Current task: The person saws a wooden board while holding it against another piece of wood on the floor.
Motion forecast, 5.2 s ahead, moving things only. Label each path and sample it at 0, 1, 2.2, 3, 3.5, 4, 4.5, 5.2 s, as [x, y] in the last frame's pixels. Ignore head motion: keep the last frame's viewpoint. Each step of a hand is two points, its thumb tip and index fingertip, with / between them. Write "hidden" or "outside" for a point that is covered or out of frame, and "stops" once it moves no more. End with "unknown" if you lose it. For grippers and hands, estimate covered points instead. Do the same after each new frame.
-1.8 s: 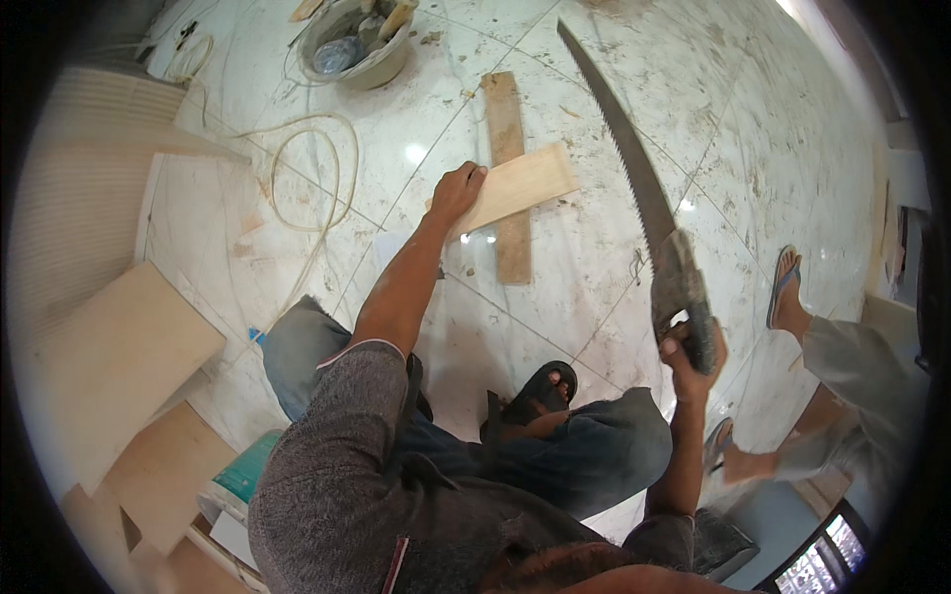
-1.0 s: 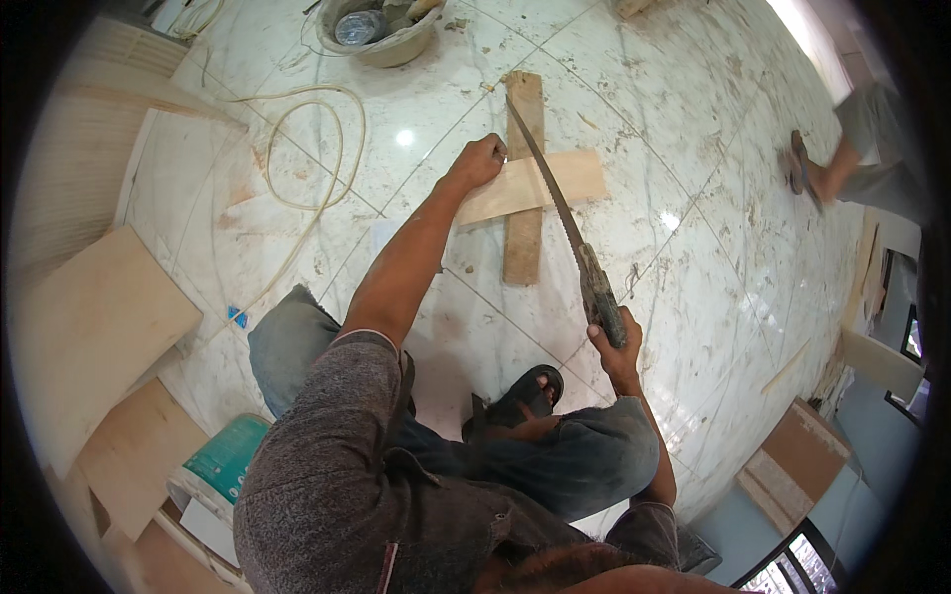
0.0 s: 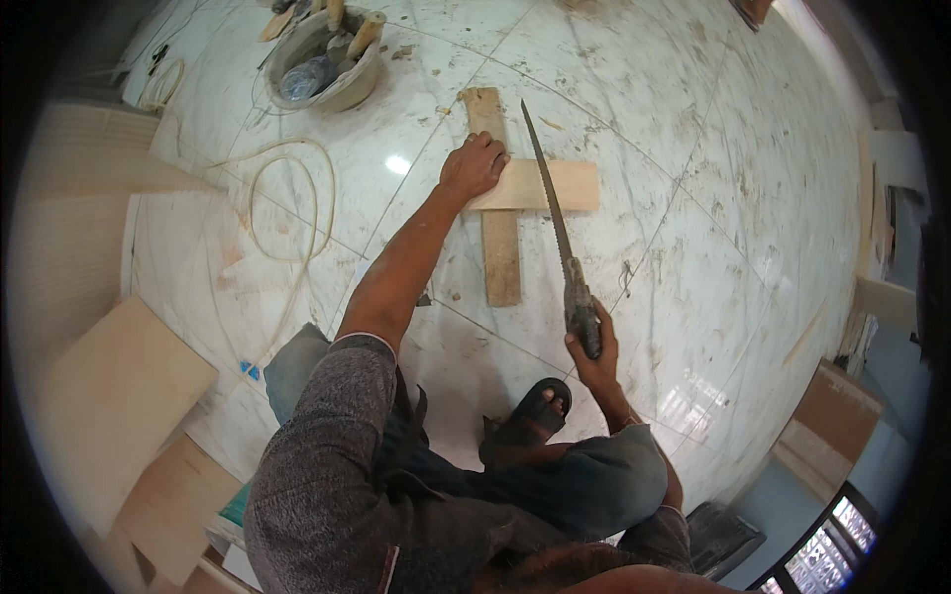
hand saw: [563, 241] [529, 289] [523, 285] [522, 278] [518, 245] [515, 264] [516, 288] [520, 206]
right hand: [570, 335]/[594, 298] [507, 389]/[543, 356] [507, 386]/[541, 351] [508, 375]/[543, 342] [501, 333]/[533, 300] [500, 368]/[531, 334] [501, 388]/[532, 353] [506, 303]/[534, 271]

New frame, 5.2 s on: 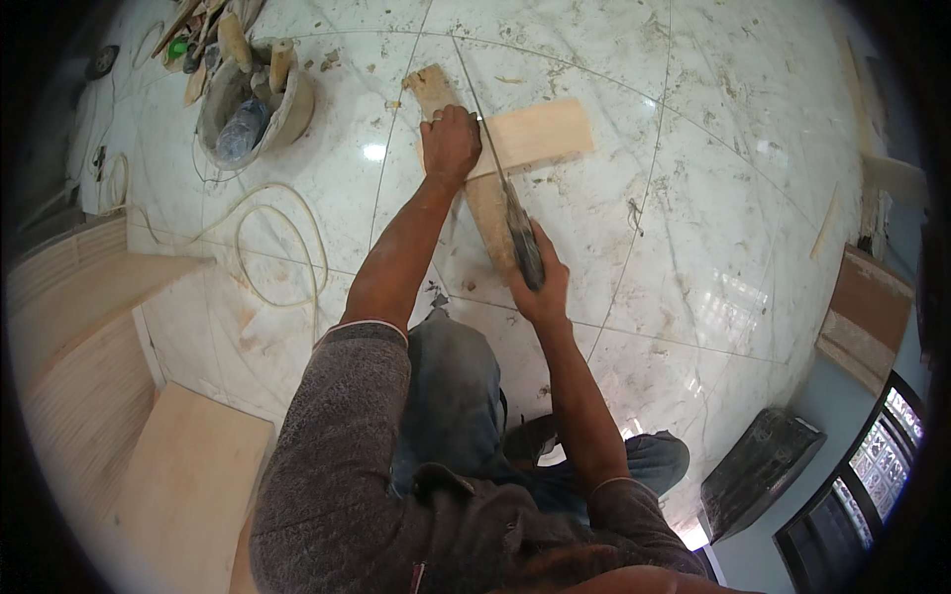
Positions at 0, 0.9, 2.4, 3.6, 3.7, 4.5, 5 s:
hand saw: [502, 181] [499, 182] [497, 178] [473, 192] [479, 209] [488, 242] [490, 242]
pale plywood board: [513, 140] [500, 118] [502, 113] [476, 128] [487, 143] stops
narrow brown wooden plank: [483, 190] [483, 190] [483, 190] [463, 184] [470, 195] [470, 188] [470, 188]
left hand: [473, 118]/[464, 121] [461, 106]/[451, 111] [458, 99]/[449, 99] [437, 113]/[429, 109] [448, 127]/[440, 121] [449, 134]/[442, 133] [440, 133]/[434, 132]
right hand: [518, 285]/[537, 243] [523, 285]/[539, 243] [514, 269]/[530, 226] [498, 282]/[513, 243] [490, 303]/[509, 263] [505, 346]/[525, 303] [507, 338]/[522, 293]

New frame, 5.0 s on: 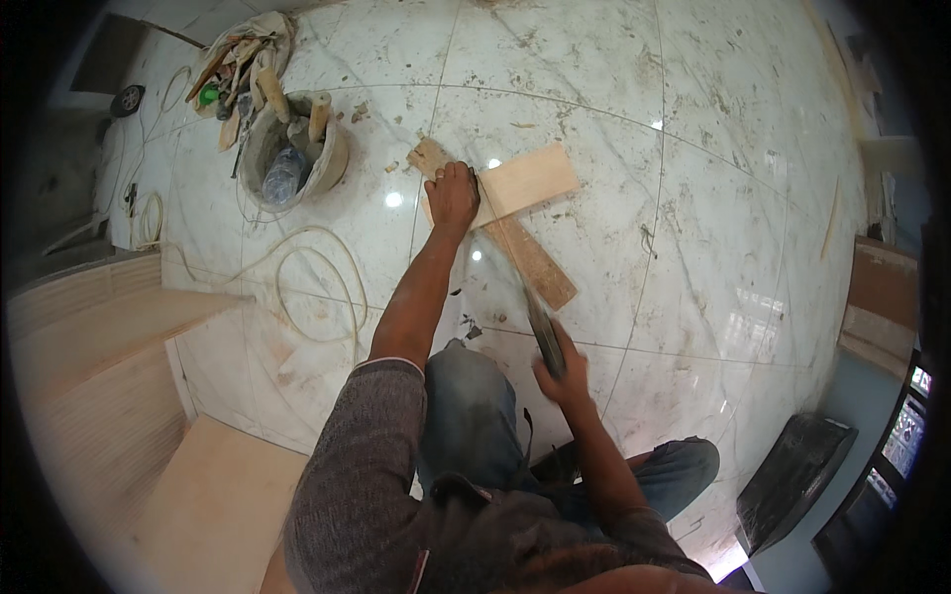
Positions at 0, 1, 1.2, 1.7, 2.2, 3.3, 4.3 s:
hand saw: [520, 275] [536, 302] [499, 216] [508, 247] [521, 284] [496, 215] [497, 224]
pale plywood board: [507, 186] [497, 172] [504, 172] [497, 170] [492, 169] [503, 167] [501, 166]
left hand: [469, 177]/[463, 176] [458, 168]/[453, 166] [462, 169]/[457, 166] [458, 165]/[453, 166] [452, 165]/[446, 168] [464, 160]/[458, 162] [459, 154]/[453, 158]
right hand: [539, 362]/[552, 320] [564, 392]/[574, 347] [525, 302]/[539, 258] [534, 334]/[543, 291] [548, 381]/[561, 336] [520, 299]/[533, 257] [516, 301]/[527, 258]

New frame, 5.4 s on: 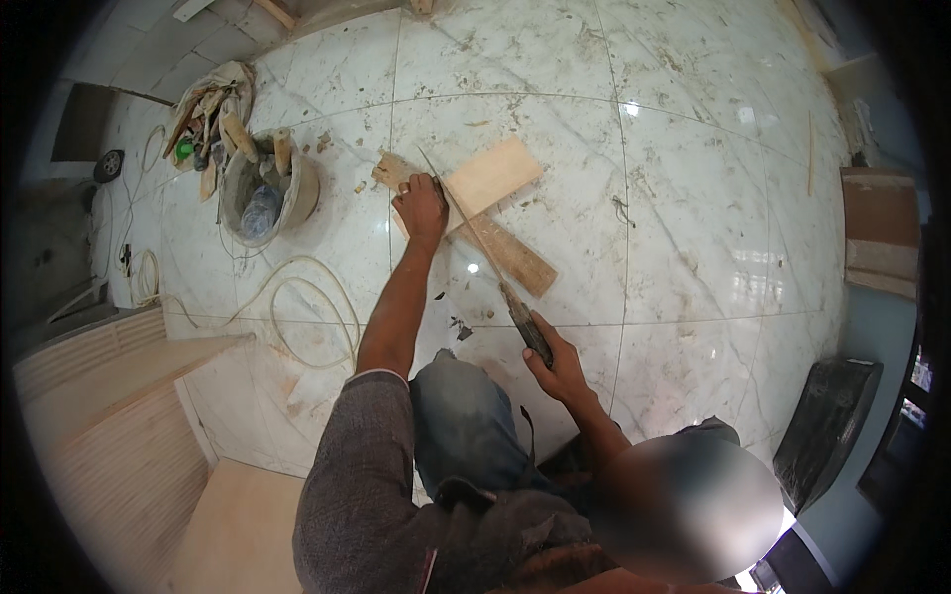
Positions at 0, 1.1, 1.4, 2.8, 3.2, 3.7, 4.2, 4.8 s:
hand saw: [495, 267] [475, 233] [507, 271] [466, 219] [530, 261] [481, 239] [505, 279] [475, 229]
pale plywood board: [473, 186] [473, 189] [469, 182] [467, 178] [455, 166] [459, 174] [459, 178] [467, 175]
left hand: [435, 186]/[429, 187] [432, 181]/[426, 185] [428, 182]/[421, 185] [430, 179]/[423, 182] [418, 174]/[414, 181] [420, 177]/[417, 183] [419, 181]/[415, 182] [430, 176]/[424, 178]
right hand: [527, 353]/[534, 313] [523, 313]/[523, 282] [553, 346]/[551, 315] [507, 293]/[507, 265] [576, 339]/[577, 314] [524, 313]/[523, 291] [554, 347]/[550, 321] [520, 290]/[518, 266]

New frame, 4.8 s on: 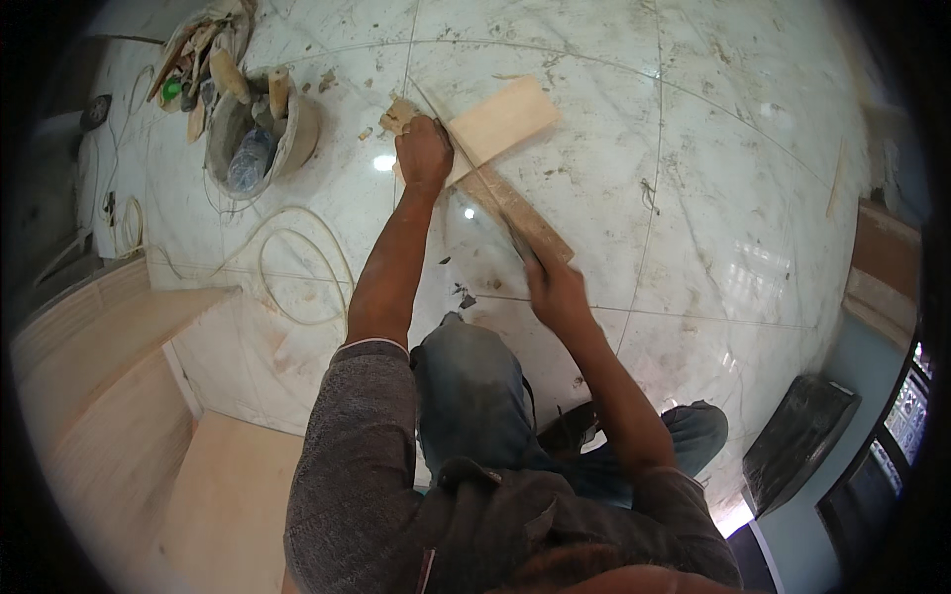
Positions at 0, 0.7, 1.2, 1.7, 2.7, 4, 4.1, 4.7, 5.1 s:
hand saw: [490, 196] [521, 264] [516, 256] [498, 214] [486, 199] [502, 210] [512, 231] [534, 258] [527, 256]
pale plywood board: [483, 132] [476, 136] [478, 131] [481, 128] [482, 123] [480, 118] [479, 121] [470, 124] [462, 125]
left hand: [442, 129]/[434, 131] [430, 130]/[421, 132] [427, 123]/[422, 129] [431, 123]/[424, 128] [424, 120]/[418, 127] [424, 108]/[416, 118] stops
right hand: [534, 268]/[533, 241] [570, 358]/[570, 328] [563, 352]/[564, 322] [541, 291]/[540, 262] [520, 273]/[521, 244] [550, 302]/[550, 278] [555, 306]/[555, 281] [578, 328]/[581, 306] [570, 319]/[571, 297]

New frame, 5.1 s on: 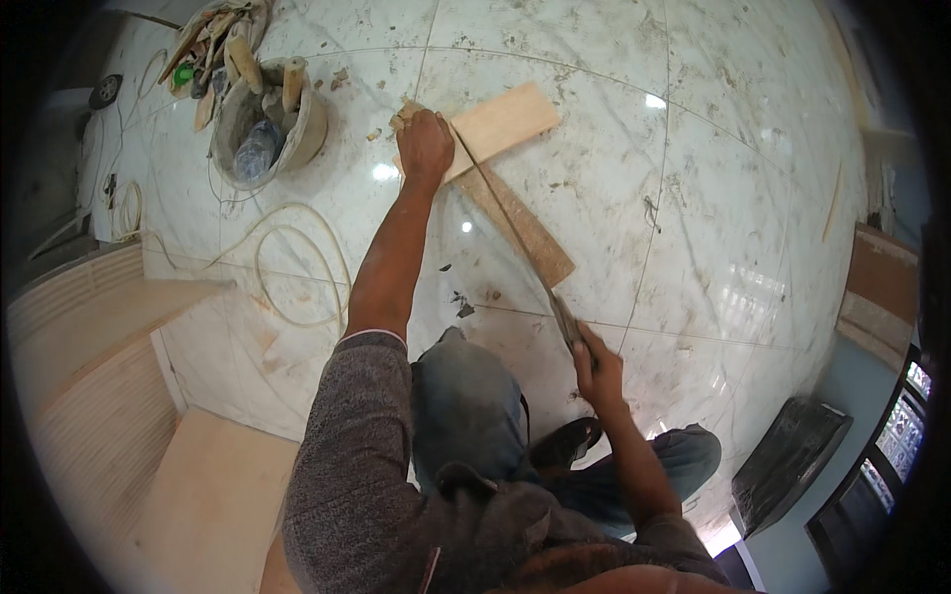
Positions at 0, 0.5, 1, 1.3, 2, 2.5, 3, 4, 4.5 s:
hand saw: [535, 267] [512, 215] [605, 273] [736, 260] [674, 209] [588, 233] [588, 235] [585, 262] [586, 269]
pale plywood board: [483, 131] [497, 133] [508, 124] [508, 124] [525, 141] [501, 193] [507, 187] [509, 194] [515, 203]
small square plywood piece: hidden hidden [438, 161] [447, 155] [418, 185] stops
left hand: [442, 115]/[435, 124] [446, 115]/[439, 122] [454, 115]/[447, 124] [465, 117]/[459, 116] [488, 142]/[476, 124] [464, 195]/[455, 183] [495, 160]/[487, 152] [496, 167]/[487, 167] [508, 178]/[501, 177]
right hand: [574, 333]/[576, 311] [561, 299]/[563, 281] [651, 373]/[657, 351] [741, 349]/[754, 324] [684, 294]/[688, 276] [636, 309]/[640, 282] [634, 315]/[637, 287] [640, 357]/[639, 306] [636, 364]/[642, 317]

